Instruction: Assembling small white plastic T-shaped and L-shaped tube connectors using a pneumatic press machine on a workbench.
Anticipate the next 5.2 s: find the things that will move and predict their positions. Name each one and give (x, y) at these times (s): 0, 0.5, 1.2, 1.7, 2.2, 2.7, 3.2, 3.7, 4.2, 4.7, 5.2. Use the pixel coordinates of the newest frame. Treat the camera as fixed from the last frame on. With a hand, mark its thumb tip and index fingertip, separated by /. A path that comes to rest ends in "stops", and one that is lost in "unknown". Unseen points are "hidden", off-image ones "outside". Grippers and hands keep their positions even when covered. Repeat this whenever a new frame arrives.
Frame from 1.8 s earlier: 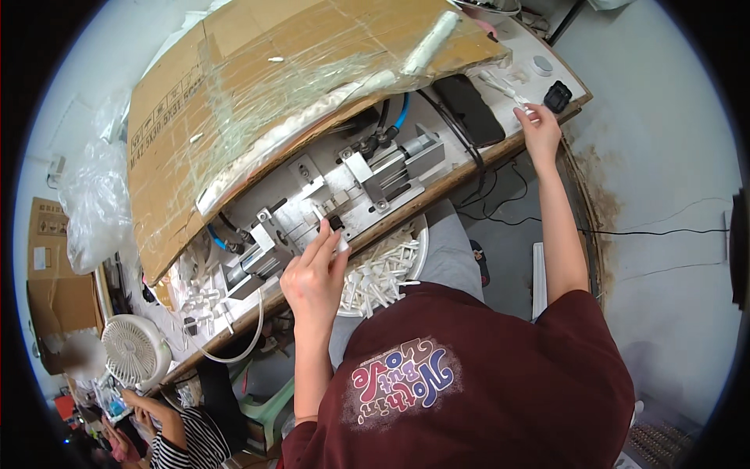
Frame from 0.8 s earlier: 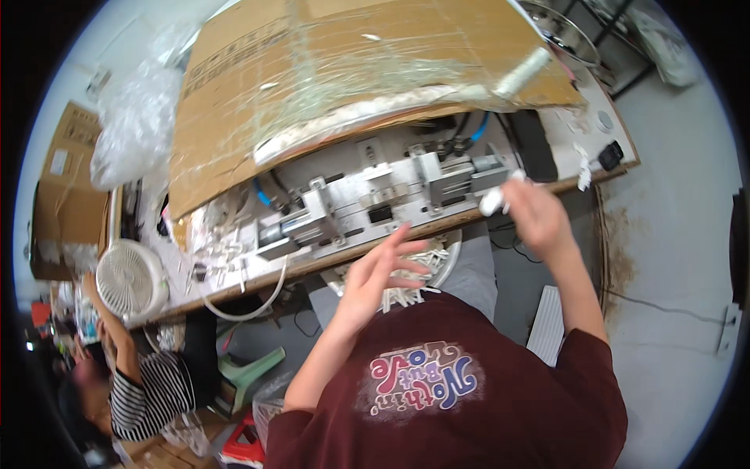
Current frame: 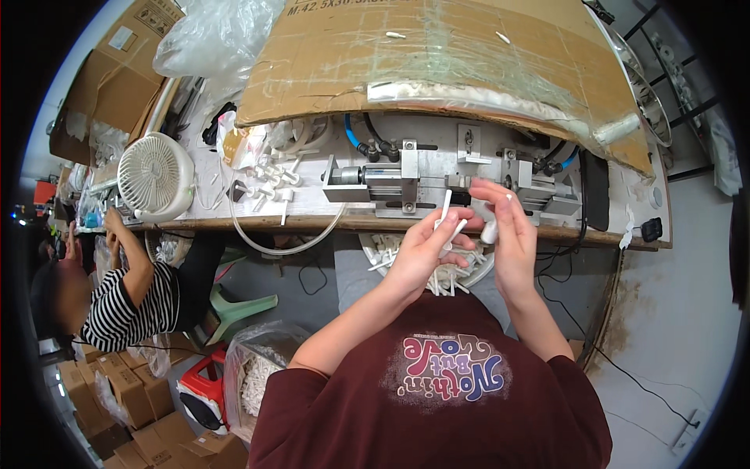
bunch of white plastic connectors: (463, 225) (389, 216) (383, 218) (411, 240) (430, 243) (446, 219) (457, 213) (461, 214) (457, 225) (450, 245) (455, 214)
small white plastic tip: (395, 35) (395, 35) (435, 134) (441, 247) (445, 250) hidden hidden hidden hidden hidden hidden
small white plastic tip: (503, 36) (503, 36) (503, 36) (503, 36) (503, 36) (503, 36) (523, 78) (547, 146) (486, 247) (474, 241) hidden
left hand: (455, 213)/(471, 208) (380, 195)/(406, 193) (388, 207)/(400, 232) (403, 200)/(395, 231) (426, 214)/(411, 232) (443, 232)/(451, 196) (445, 235)/(456, 214) (449, 223)/(460, 206) (468, 214)/(444, 233) (462, 214)/(451, 228) (454, 232)/(458, 214)
right hand: (495, 200)/(472, 192) (407, 73)/(409, 58) (445, 147)/(418, 127) (446, 256)/(450, 242) (447, 247)/(455, 243) (472, 143)/(480, 118) (494, 32)/(499, 29) (522, 148)/(526, 142) (485, 254)/(492, 248) (477, 250)/(485, 248) (534, 218)/(538, 203)

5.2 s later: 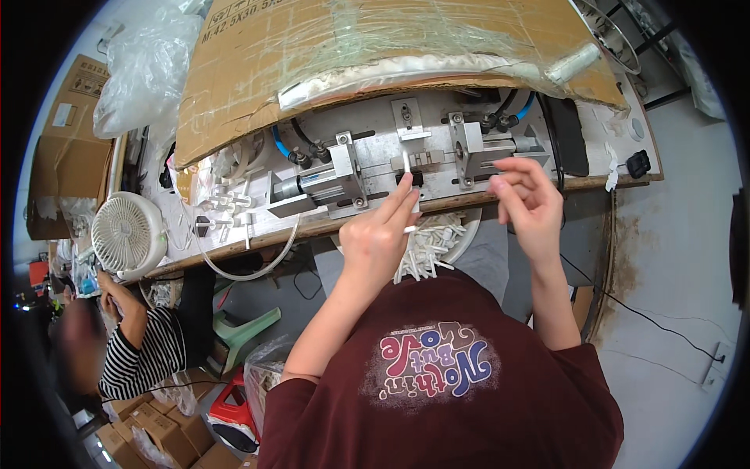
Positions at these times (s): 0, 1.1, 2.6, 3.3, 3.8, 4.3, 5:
bunch of white plastic connectors: (411, 197) (375, 229) (440, 234) (441, 213) (411, 165) (408, 163) hidden
small white plastic tip: hidden (610, 145) (461, 233) hidden hidden hidden hidden
pile of white plastic connectors: (429, 244) (429, 244) (429, 244) (429, 244) (429, 244) (429, 244) (405, 236)
left hand: (414, 216)/(413, 196) (373, 220)/(398, 202) (440, 202)/(428, 233) (433, 226)/(446, 206) (418, 204)/(417, 187) (416, 206)/(415, 188) (403, 237)/(394, 221)
right hand: (496, 182)/(498, 165) (603, 145)/(607, 146) (470, 234)/(473, 231) (475, 189)/(474, 183) (479, 220)/(477, 209) (461, 255)/(462, 235) (411, 231)/(416, 206)

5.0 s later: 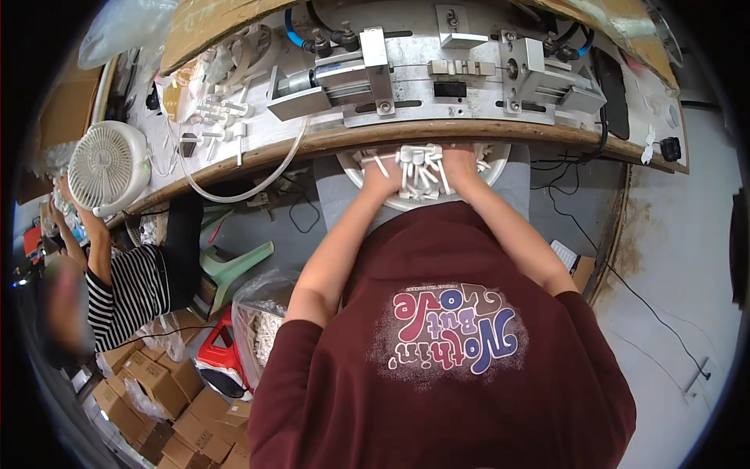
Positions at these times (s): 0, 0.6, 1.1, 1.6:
left hand: (418, 169)/(408, 150) (368, 178)/(354, 155) (352, 177)/(324, 164) (337, 149)/(328, 140)
right hand: (427, 163)/(434, 137) (462, 194)/(458, 168) (573, 197)/(574, 187) (652, 246)/(655, 230)

